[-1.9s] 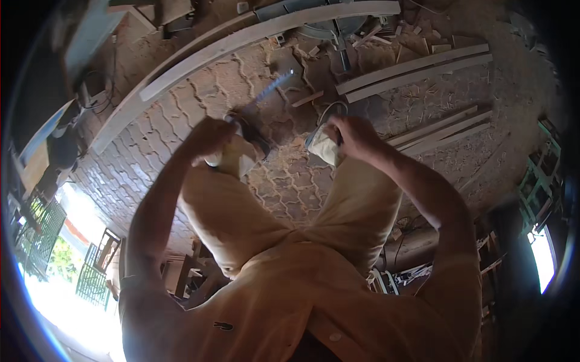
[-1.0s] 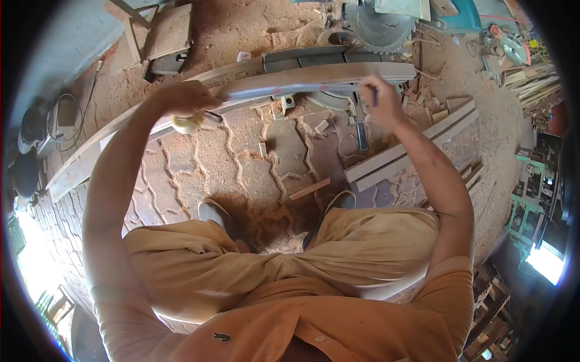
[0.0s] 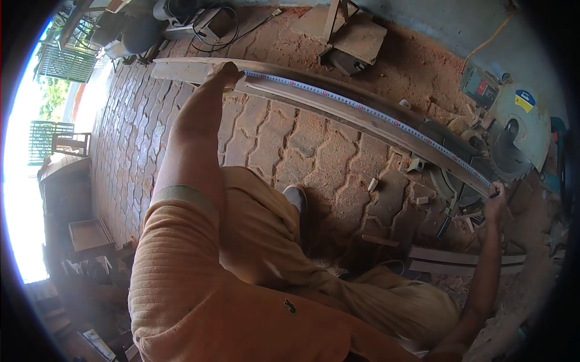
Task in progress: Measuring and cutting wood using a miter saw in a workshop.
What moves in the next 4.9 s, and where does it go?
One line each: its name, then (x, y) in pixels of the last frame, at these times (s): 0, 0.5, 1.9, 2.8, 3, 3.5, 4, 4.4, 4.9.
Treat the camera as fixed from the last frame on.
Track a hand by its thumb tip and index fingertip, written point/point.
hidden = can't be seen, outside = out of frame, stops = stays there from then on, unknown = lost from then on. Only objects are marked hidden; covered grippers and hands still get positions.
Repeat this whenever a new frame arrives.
yellow tape measure: (227, 86) (231, 85) (233, 82) (296, 97) (298, 98) (286, 97) stops
blue pen: (495, 194) (497, 193) (499, 196) (492, 190) (491, 190) (512, 206) (504, 199) (504, 197) (502, 194)
left hand: (244, 76)/(233, 77) (238, 77)/(239, 75) (238, 80)/(237, 79) (313, 102)/(291, 92) (314, 101)/(292, 91) (313, 100)/(291, 91) (311, 99)/(290, 91) (308, 99)/(289, 92) (307, 96)/(290, 94)
right hand: (493, 184)/(494, 184) (495, 186)/(496, 183) (498, 188)/(499, 184) (490, 185)/(494, 182) (490, 184)/(493, 181) (511, 193)/(502, 195) (496, 189)/(495, 188) stops

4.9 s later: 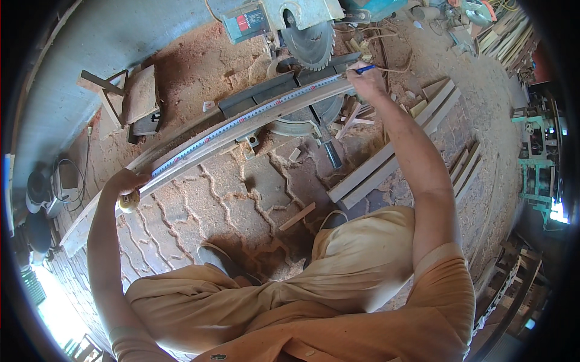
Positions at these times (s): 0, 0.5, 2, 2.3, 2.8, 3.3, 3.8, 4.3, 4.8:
yellow tape measure: (129, 199) (129, 205) (183, 243) stops
blue pen: (363, 70) (379, 71) (368, 96) (328, 135) (280, 155) (312, 210) (299, 182) (327, 117) (331, 94)
long pale wooden strip: (241, 123) (241, 123) (238, 123) (234, 119) (213, 114) (224, 135) (213, 124) stops
long pale wooden strip: hidden hidden (219, 148) (216, 148) (235, 158) (253, 216) (266, 213) stops
left hand: (145, 180)/(136, 189) (151, 185)/(140, 191) (181, 173)/(172, 158) (176, 162)/(170, 155) (157, 166)/(148, 152) (169, 188)/(164, 179) (155, 172)/(149, 163) (164, 166)/(158, 164) (164, 163)/(160, 163)
right hand: (348, 72)/(350, 72) (362, 80)/(367, 82) (363, 91)/(367, 85) (318, 125)/(313, 114) (283, 155)/(272, 143) (313, 213)/(301, 198) (304, 181)/(298, 174) (322, 113)/(324, 99) (329, 96)/(333, 79)

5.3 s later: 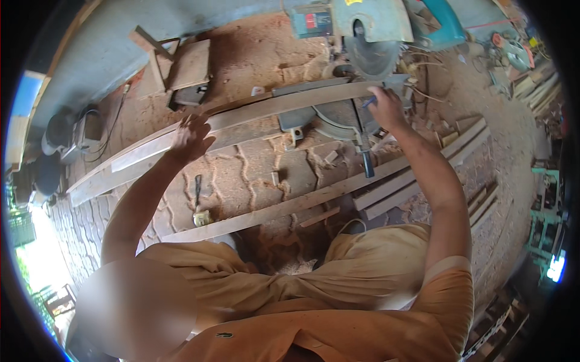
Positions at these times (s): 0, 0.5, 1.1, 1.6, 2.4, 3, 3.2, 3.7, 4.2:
blue pen: (369, 102) (350, 97) (353, 96) (370, 138) (419, 123) (471, 108) (470, 111) (424, 114) (390, 117)
miter saw head with teal handle: (376, 23) (376, 23) (376, 23) (376, 23) (376, 23) (385, 71) (385, 72) (378, 27) (374, 19)
left hand: (211, 140)/(207, 130) (214, 139)/(210, 128) (221, 131)/(213, 113) (223, 134)/(215, 124) (221, 134)/(218, 123) (219, 137)/(219, 124) (221, 136)/(221, 123) (226, 132)/(216, 124) (224, 132)/(225, 118)
right hand: (374, 102)/(373, 87) (354, 96)/(350, 82) (358, 94)/(353, 84) (359, 132)/(370, 135) outside (460, 77)/(440, 87) (461, 84)/(440, 91) (444, 1)/(442, 8) (385, 109)/(385, 97)

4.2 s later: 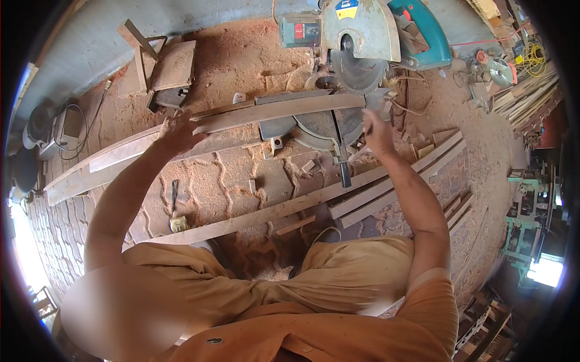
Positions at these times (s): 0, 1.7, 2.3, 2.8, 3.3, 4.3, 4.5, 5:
blue pen: (369, 129) (311, 183) (304, 208) (313, 185) (325, 207) (299, 196) (295, 195) hidden
long pale wooden strip: (231, 118) (217, 121) (224, 120) stops
pair of wooden battens: (401, 183) (401, 183) (401, 183) (401, 183) (401, 183) (414, 182) (419, 187) (440, 164)
left hand: (203, 137)/(205, 123) (188, 151)/(176, 147) (186, 200)/(172, 196) (171, 199)/(163, 192) (225, 206)/(217, 189) (203, 203)/(197, 188) (203, 202)/(199, 185) (184, 222)/(173, 202)
right hand: (364, 121)/(365, 110) (299, 185)/(301, 172) (305, 206)/(297, 196) (309, 183)/(308, 169) (317, 222)/(319, 227) (359, 228)/(359, 212) (373, 241)/(370, 232) (403, 256)/(398, 229)

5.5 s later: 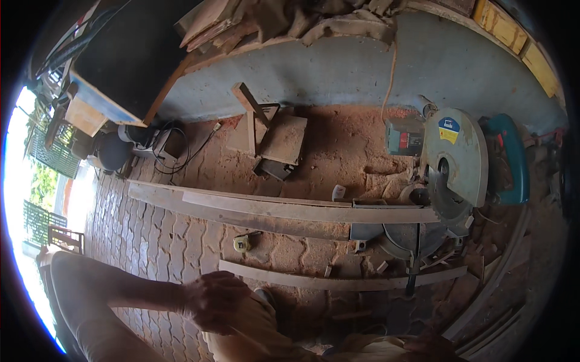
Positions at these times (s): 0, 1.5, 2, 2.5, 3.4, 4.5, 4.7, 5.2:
small wooden block: hidden hidden (187, 68) (152, 97) (202, 359) (177, 190) (179, 190) (168, 188)
left hand: (236, 330)/(235, 311) (227, 301)/(214, 284) (203, 55)/(198, 70) (128, 132)/(121, 140) (196, 357)/(208, 345) (169, 190)/(167, 187) (170, 188)/(172, 184) (187, 253)/(179, 243)
right hand: outside/(408, 348) outside outside outside (212, 351)/(216, 336) outside outside outside

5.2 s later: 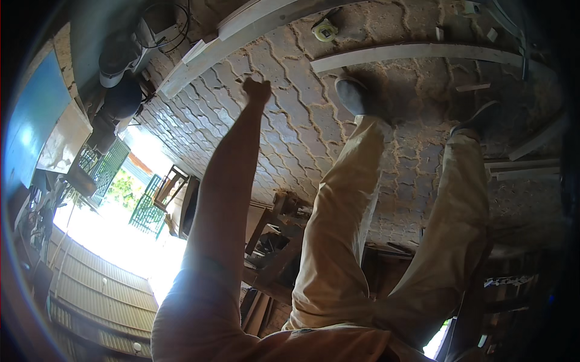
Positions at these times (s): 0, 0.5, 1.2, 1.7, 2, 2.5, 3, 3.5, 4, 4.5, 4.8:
left hand: (268, 83)/(253, 81) (464, 222)/(453, 219) (438, 124)/(427, 101) (511, 226)/(512, 203) (494, 239)/(504, 222) (466, 283)/(469, 283) (483, 275)/(489, 269) (457, 279)/(465, 271) (457, 291)/(462, 285) (439, 293)/(442, 285) (431, 271)/(431, 260)
right hand: (477, 232)/(475, 226) (474, 218)/(471, 214) (463, 254)/(457, 242) (368, 252)/(367, 241) (380, 259)/(381, 251) (379, 254)/(378, 247) (395, 276)/(393, 270) (393, 269)/(391, 263) (380, 265)/(380, 262) (408, 271)/(407, 267) (432, 287)/(432, 282)

